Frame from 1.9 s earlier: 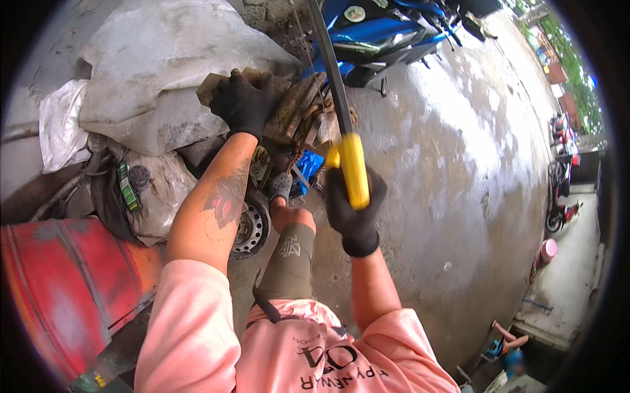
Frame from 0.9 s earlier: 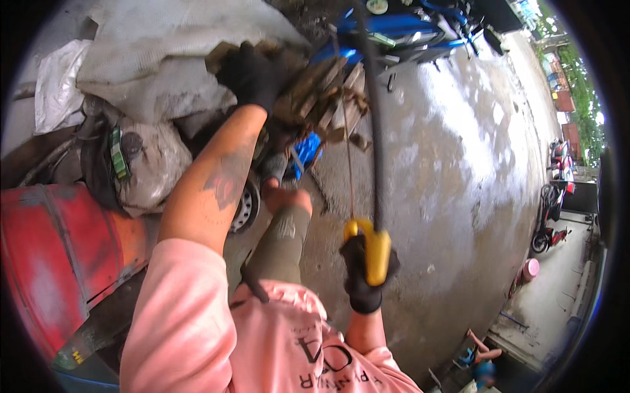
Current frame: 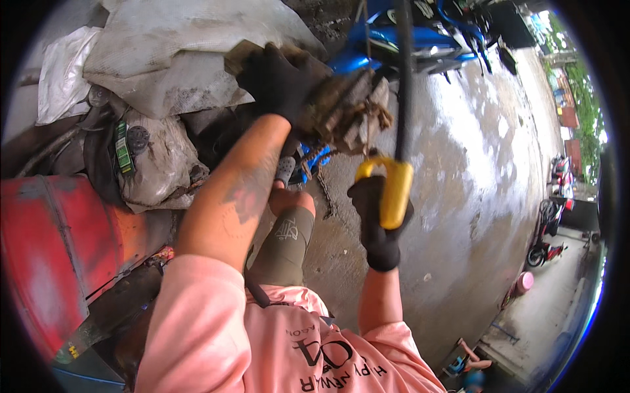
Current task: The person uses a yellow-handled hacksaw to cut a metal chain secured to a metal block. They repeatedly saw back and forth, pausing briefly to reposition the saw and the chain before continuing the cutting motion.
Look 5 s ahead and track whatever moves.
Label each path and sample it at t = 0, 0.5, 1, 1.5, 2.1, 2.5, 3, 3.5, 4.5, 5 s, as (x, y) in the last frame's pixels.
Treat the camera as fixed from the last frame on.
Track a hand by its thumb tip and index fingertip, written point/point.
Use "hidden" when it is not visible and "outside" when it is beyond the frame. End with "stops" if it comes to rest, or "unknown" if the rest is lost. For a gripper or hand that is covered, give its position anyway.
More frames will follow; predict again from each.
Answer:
yellow-handled hacksaw: (405, 123) (393, 221) (389, 203) (406, 132) (366, 221) (376, 149) (403, 213) (371, 217) (412, 201) (408, 189)
left hand: (307, 58)/(270, 51) (295, 55)/(257, 49) (294, 50)/(257, 45) (302, 56)/(267, 52) (291, 46)/(255, 44) (286, 45)/(254, 41) (290, 47)/(260, 44) stops
right hand: (364, 194)/(359, 192) (353, 321)/(354, 304) (360, 273)/(360, 259) (361, 185)/(365, 193) (342, 311)/(342, 301) (355, 213)/(356, 209) (355, 299)/(354, 291) (354, 296)/(358, 287) (379, 286)/(366, 283) (372, 275)/(363, 264)

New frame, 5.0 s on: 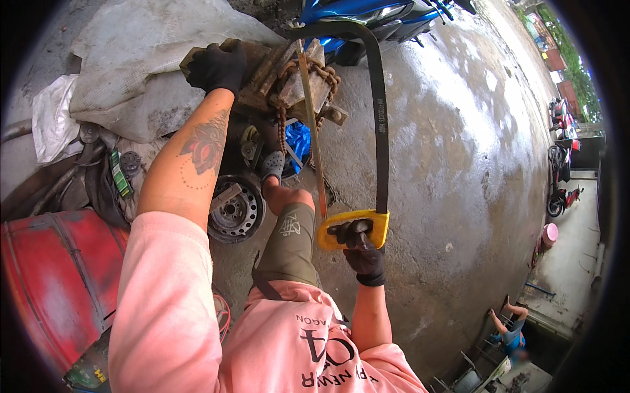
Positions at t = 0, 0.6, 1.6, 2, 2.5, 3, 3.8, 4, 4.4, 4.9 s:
yellow-handled hacksaw: (381, 142) (294, 158) (336, 160) (331, 77) (329, 75) (306, 75) (318, 61) (327, 69) (296, 60) (351, 38)
right hand: (364, 242)/(353, 232) (329, 251)/(340, 239) (331, 259)/(334, 248) (314, 144)/(320, 143) (316, 150)/(318, 148) (319, 156)/(320, 148) (316, 134)/(315, 141) (320, 149)/(321, 151) (300, 144)/(304, 139) (345, 125)/(337, 126)

